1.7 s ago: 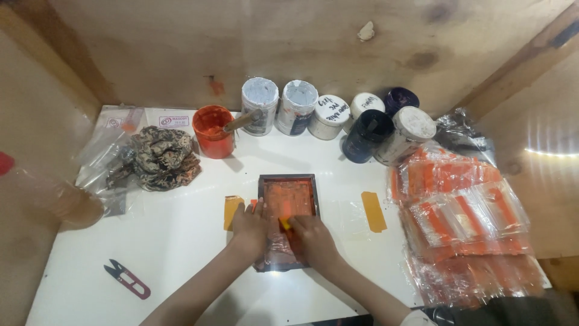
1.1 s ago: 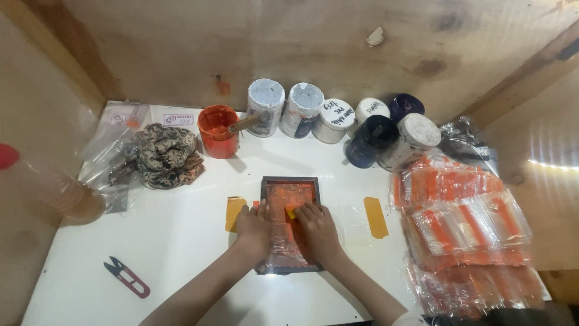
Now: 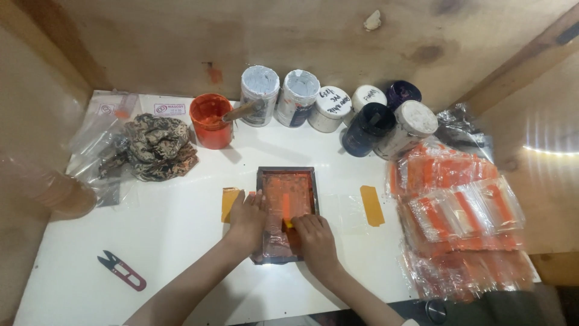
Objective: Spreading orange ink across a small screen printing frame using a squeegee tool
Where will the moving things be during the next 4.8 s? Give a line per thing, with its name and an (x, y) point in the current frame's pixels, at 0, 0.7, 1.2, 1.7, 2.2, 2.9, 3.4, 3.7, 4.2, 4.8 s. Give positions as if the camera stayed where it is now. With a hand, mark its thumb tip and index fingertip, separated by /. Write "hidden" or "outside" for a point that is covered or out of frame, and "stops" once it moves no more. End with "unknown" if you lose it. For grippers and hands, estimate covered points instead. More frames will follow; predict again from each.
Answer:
small yellow squeegee: (289, 223) (284, 234) (286, 191) (290, 245) (288, 238) (283, 200) (285, 244) (295, 190) (295, 234) (286, 223)
left hand: (259, 263)/(267, 199) (244, 239)/(264, 200) (242, 246)/(266, 200) (257, 264)/(266, 202) (249, 253)/(265, 202) (256, 260)/(265, 204) (257, 267)/(265, 201) (256, 263)/(265, 205) (256, 267)/(266, 201) (253, 257)/(264, 202)
right hand: (292, 237)/(291, 222) (288, 241)/(283, 234) (293, 197)/(288, 188) (308, 252)/(292, 247) (294, 247)/(290, 239) (287, 211)/(283, 199) (292, 248)/(290, 245) (303, 196)/(296, 186) (305, 241)/(299, 227) (288, 233)/(286, 226)

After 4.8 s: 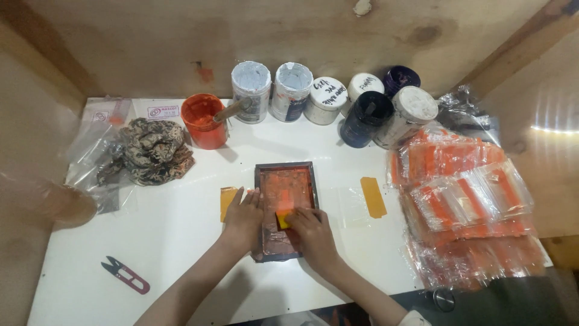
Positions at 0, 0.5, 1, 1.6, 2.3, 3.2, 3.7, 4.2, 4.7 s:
small yellow squeegee: (284, 219) (279, 184) (283, 214) (290, 189) (288, 232) (272, 207) (273, 229) (281, 241) (303, 231)
right hand: (287, 229)/(284, 223) (286, 187)/(282, 182) (288, 223)/(284, 214) (299, 198)/(292, 185) (286, 240)/(288, 241) (272, 215)/(271, 209) (277, 238)/(274, 231) (287, 248)/(283, 244) (312, 223)/(304, 228)

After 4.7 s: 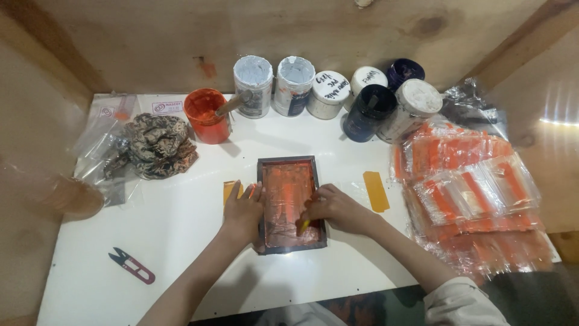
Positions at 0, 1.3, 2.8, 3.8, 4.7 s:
small yellow squeegee: (304, 224) (285, 212) (290, 203) (287, 204) (278, 212)
right hand: (313, 217)/(305, 221) (288, 224)/(287, 214) (306, 218)/(293, 203) (292, 217)/(286, 202) (281, 224)/(277, 215)

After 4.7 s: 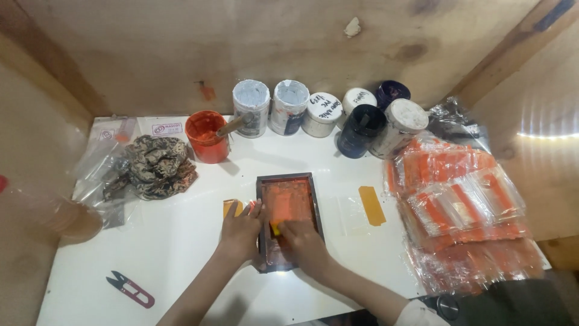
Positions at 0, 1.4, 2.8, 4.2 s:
small yellow squeegee: (277, 228) (295, 240) (283, 213) (288, 250)
left hand: (262, 270)/(264, 206) (260, 271)/(263, 206) (252, 258)/(264, 210) (258, 271)/(262, 206)
right hand: (280, 240)/(276, 231) (308, 247)/(300, 239) (285, 219)/(283, 210) (301, 253)/(287, 252)

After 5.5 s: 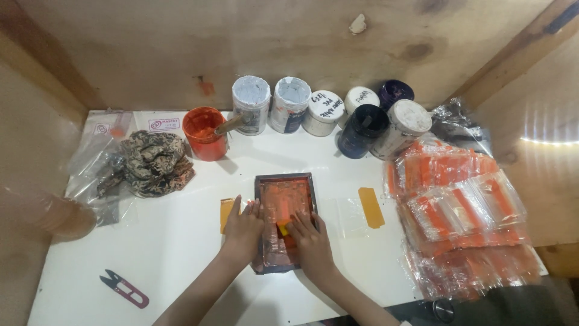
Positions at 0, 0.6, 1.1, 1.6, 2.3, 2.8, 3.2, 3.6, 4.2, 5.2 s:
small yellow squeegee: (284, 229) (288, 257) (289, 259) (291, 255) (292, 258) (295, 257) (297, 258) (298, 257) (299, 257) (342, 245)
small dark screen printing frame with orange ink: (286, 222) (286, 222) (286, 222) (289, 221) (290, 223) (290, 222) (291, 221) (291, 220) (291, 219) (332, 211)
left hand: (255, 253)/(263, 211) (259, 272)/(263, 207) (213, 231)/(232, 217) (217, 231)/(240, 217) (226, 233)/(241, 216) (226, 233)/(240, 217) (228, 233)/(241, 216) (227, 233)/(241, 216) (229, 234)/(241, 215) (222, 235)/(241, 217)
right hand: (292, 241)/(286, 224) (302, 266)/(291, 257) (297, 273)/(288, 261) (263, 281)/(273, 266) (267, 270)/(273, 263) (268, 271)/(273, 261) (271, 271)/(275, 261) (271, 271)/(275, 260) (273, 272)/(278, 261) (318, 255)/(319, 244)

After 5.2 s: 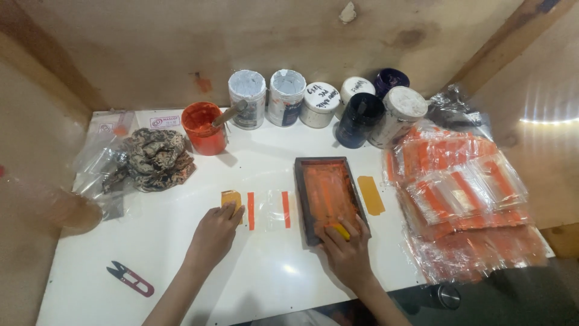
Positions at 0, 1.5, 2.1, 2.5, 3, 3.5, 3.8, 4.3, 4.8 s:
small yellow squeegee: (340, 231) (323, 242) (321, 242) (321, 241) (325, 241) (318, 228) (315, 187) (319, 235) (308, 208)
small dark screen printing frame with orange ink: (330, 199) (323, 208) stops
left hand: (224, 227)/(241, 208) (225, 225)/(241, 208) (223, 226)/(240, 208) (220, 227)/(238, 209) (306, 247)/(301, 196) (293, 249)/(298, 203) (295, 243)/(301, 201) (294, 242)/(300, 203) (301, 242)/(301, 200)
right hand: (317, 242)/(318, 231) (302, 253)/(306, 245) (302, 252)/(306, 246) (303, 250)/(304, 244) (325, 261)/(329, 238) (321, 232)/(320, 222) (327, 188)/(321, 184) (320, 241)/(320, 231) (310, 211)/(308, 205)

